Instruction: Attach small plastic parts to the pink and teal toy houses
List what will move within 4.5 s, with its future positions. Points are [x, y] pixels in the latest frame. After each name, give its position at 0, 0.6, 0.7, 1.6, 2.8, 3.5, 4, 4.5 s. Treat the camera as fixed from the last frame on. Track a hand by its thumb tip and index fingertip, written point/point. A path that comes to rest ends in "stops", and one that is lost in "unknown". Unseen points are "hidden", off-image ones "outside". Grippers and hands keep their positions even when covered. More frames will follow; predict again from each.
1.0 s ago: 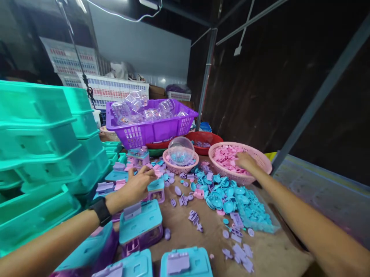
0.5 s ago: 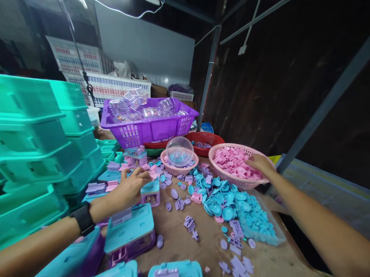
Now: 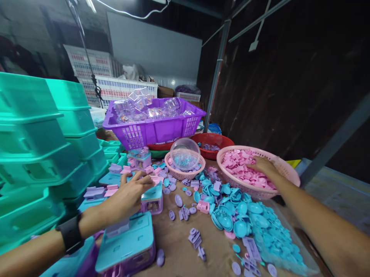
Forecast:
handful of small pink plastic parts: hidden [260, 154] [255, 153] [161, 193] [160, 213] [165, 200] [142, 240] hidden
small pink plastic part: hidden hidden hidden hidden hidden [152, 242] [104, 263] outside
left hand: [134, 198]/[155, 192] [134, 199]/[154, 192] [135, 197]/[153, 192] [156, 198]/[149, 200] [106, 242]/[134, 231] [161, 259]/[156, 241] outside outside
right hand: [243, 164]/[249, 158] [250, 154]/[251, 153] [243, 153]/[244, 156] [141, 208]/[154, 200] [129, 226]/[148, 211] [143, 200]/[160, 202] [100, 271]/[130, 261] outside

